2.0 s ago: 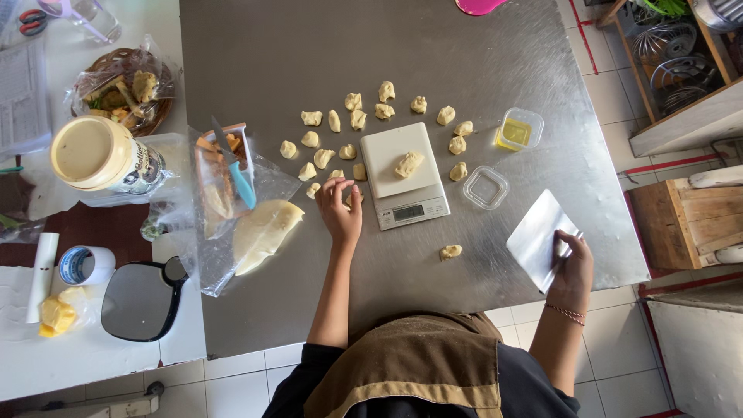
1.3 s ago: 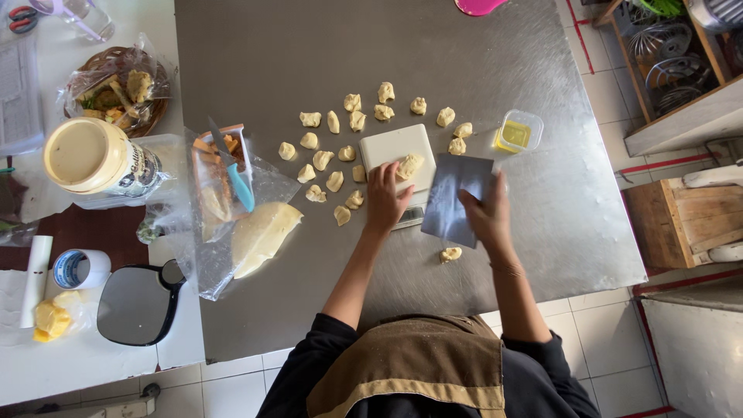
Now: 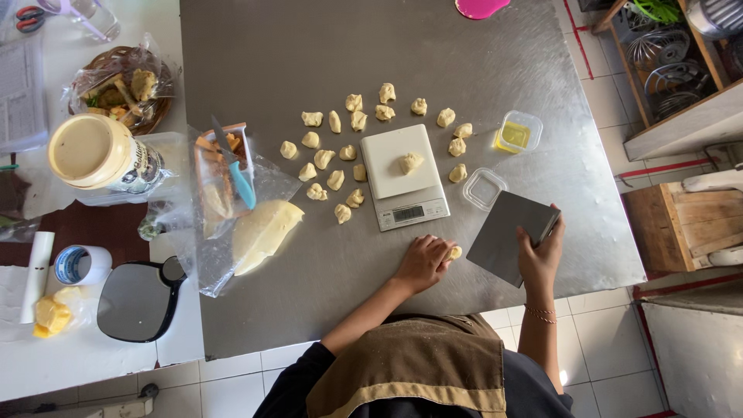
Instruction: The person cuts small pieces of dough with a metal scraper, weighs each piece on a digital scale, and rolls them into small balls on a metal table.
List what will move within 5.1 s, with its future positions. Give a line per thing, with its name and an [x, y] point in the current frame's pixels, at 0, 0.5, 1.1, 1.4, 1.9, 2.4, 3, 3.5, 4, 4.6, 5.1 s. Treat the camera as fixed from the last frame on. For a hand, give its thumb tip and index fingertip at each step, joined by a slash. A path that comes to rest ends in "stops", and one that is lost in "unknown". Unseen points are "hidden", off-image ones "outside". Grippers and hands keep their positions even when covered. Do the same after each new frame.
metal dough scraper: [511, 238] [505, 241] [501, 239] [475, 214] [418, 188] [471, 190] [530, 232] [524, 230] [515, 233] [423, 198] [415, 182]
left hand: [449, 262]/[451, 248] [452, 260]/[444, 244] [455, 250]/[442, 224] [421, 184]/[403, 172] [395, 176]/[393, 171] [439, 234]/[433, 228] [461, 259]/[473, 250] [461, 272]/[460, 260] [445, 228]/[430, 207] [399, 180]/[396, 178] [396, 200]/[393, 196]
right hand: [521, 229]/[552, 205] [514, 231]/[544, 208] [509, 228]/[539, 205] [482, 203]/[510, 172] [410, 179]/[403, 137] [476, 181]/[503, 141] [540, 221]/[583, 195] [532, 220]/[573, 193] [523, 222]/[561, 194] [426, 193]/[436, 149] [417, 180]/[416, 138]

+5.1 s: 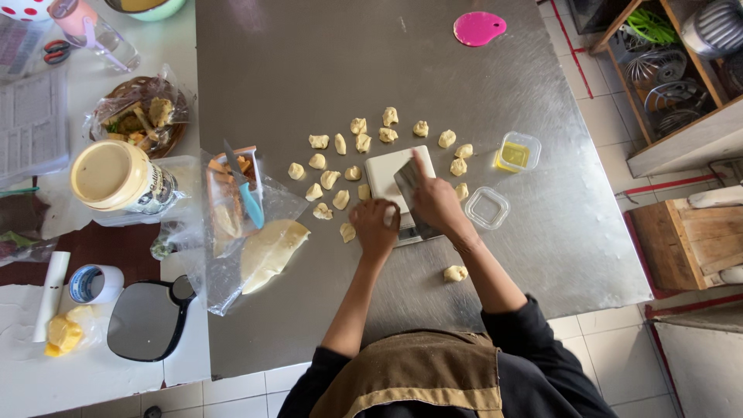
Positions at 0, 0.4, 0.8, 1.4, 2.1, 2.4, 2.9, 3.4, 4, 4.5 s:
metal dough scraper: [414, 195] [495, 224] [534, 244] [528, 244] [436, 215] [413, 205] [465, 190] [508, 228] [514, 236] [516, 245]
left hand: [396, 213]/[394, 209] [452, 283]/[456, 275] [464, 278]/[460, 271] [461, 287]/[461, 281] [399, 191]/[397, 187] [395, 196]/[390, 191] [439, 249]/[428, 240] [464, 284]/[457, 272] [462, 282]/[465, 270] [411, 195]/[409, 175]
right hand: [417, 193]/[415, 153] [503, 211]/[534, 177] [543, 234]/[578, 208] [537, 234]/[572, 207] [437, 207]/[452, 166] [406, 199]/[410, 159] [472, 179]/[493, 140] [519, 215]/[547, 185] [522, 223]/[550, 195] [527, 232]/[555, 205]

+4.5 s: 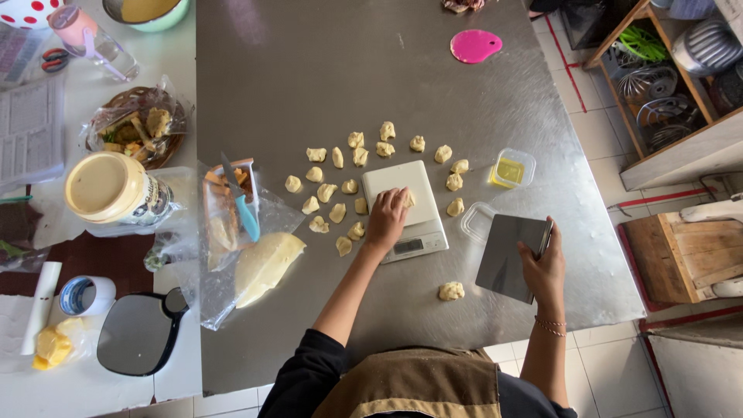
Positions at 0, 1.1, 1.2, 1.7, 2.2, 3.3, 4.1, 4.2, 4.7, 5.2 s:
metal dough scraper: [511, 258] [511, 256] [510, 255] [478, 292] [451, 287] [513, 280] [499, 282] [488, 283] [452, 294] [442, 286]
small dough piece: [407, 199] [330, 248] [323, 252] stops
small lump of dough trimmings: [450, 290] [450, 290] [450, 290] [450, 280] hidden hidden [444, 272] [446, 274] [443, 273] [440, 273]
left hand: [407, 207]/[405, 187] [337, 257]/[315, 237] [339, 258]/[322, 241] [454, 301]/[450, 282] [444, 297]/[444, 279] [453, 291]/[461, 278] [444, 282]/[451, 273] [447, 281]/[449, 258] [436, 278]/[432, 257] [432, 279]/[430, 265]
right hand: [521, 245]/[550, 218] [519, 244]/[545, 217] [519, 243]/[544, 215] [484, 281]/[502, 248] [459, 294]/[465, 257] [525, 268]/[550, 241] [509, 270]/[532, 241] [496, 271]/[518, 241] [458, 293]/[469, 254] [449, 289]/[456, 249]

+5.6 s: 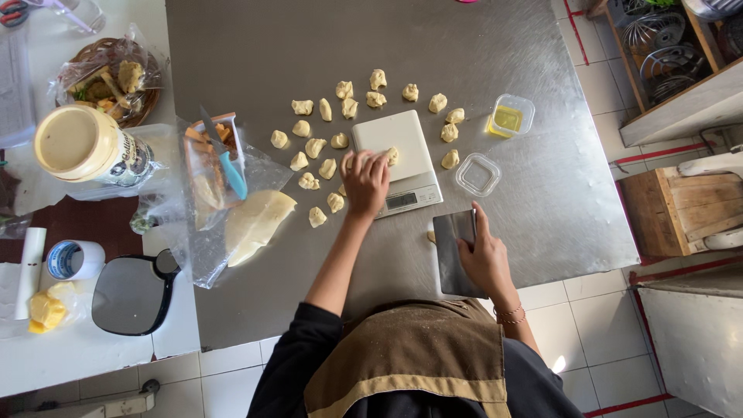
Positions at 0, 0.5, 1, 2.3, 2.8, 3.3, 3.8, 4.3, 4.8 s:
metal dough scraper: [456, 252] [484, 245] [485, 245] [442, 252] [442, 249] [469, 247] stops
left hand: [386, 163]/[384, 159] [438, 239]/[439, 233] [434, 242]/[434, 240] [429, 240]/[421, 230] [422, 229]/[418, 225] [397, 175]/[390, 164] [435, 248]/[435, 239] [432, 246]/[432, 232] [409, 180]/[408, 168]
right hand: [461, 242]/[479, 202] [491, 232]/[516, 196] [491, 230]/[516, 195] [447, 251]/[463, 210] [449, 243]/[467, 203] [478, 233]/[506, 196] stops

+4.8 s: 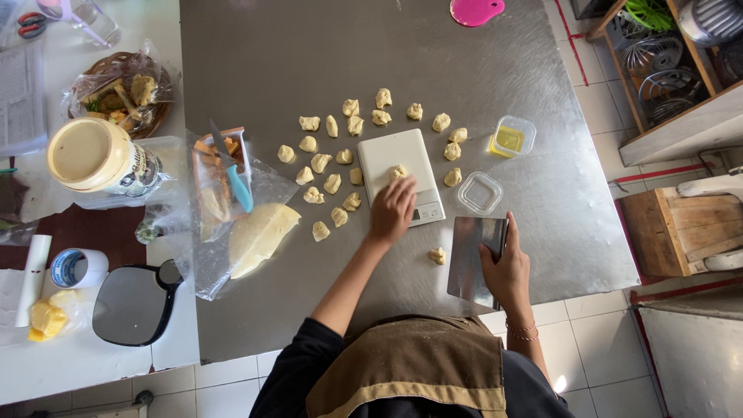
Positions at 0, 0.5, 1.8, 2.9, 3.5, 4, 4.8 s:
metal dough scraper: [476, 260] [479, 260] [274, 255] [278, 195] [279, 218] [270, 238] [236, 237]
small dough piece: [397, 173] [367, 218] hidden [363, 220] stops
large slab of dough: [261, 237] [261, 237] [261, 237] [271, 231] [257, 241] [257, 249] [266, 265]
clear plastic sheet: [238, 228] [238, 228] [210, 196] [190, 213] [199, 211] stops
left hand: [417, 192]/[417, 181] [365, 222]/[365, 211] [166, 244]/[174, 240] [236, 247]/[202, 238] [234, 243]/[187, 236] [201, 221]/[202, 209] [234, 296]/[212, 307]
right hand: [483, 247]/[513, 212] [484, 247]/[512, 211] [270, 246]/[243, 215] [250, 184]/[244, 175] [258, 210]/[264, 203] [267, 234]/[264, 216] [234, 248]/[235, 240]

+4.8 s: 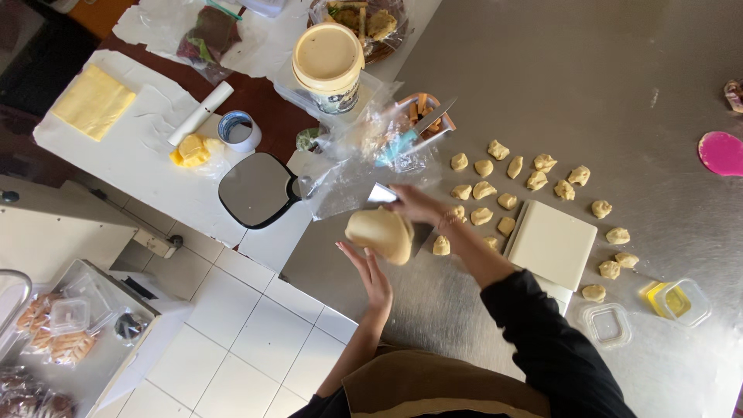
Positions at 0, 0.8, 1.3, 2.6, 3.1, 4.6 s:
metal dough scraper: [389, 200] outside outside [548, 384] [579, 413] outside
large slab of dough: [381, 235] [537, 294] outside outside hidden [583, 405]
left hand: [367, 248]/[338, 239] [516, 267]/[558, 259] [598, 395]/[622, 380] [542, 380]/[545, 373] [555, 287]/[576, 264] [529, 393]/[568, 372]
right hand: [382, 207]/[385, 201] outside outside [557, 387]/[570, 388] [604, 410]/outside outside

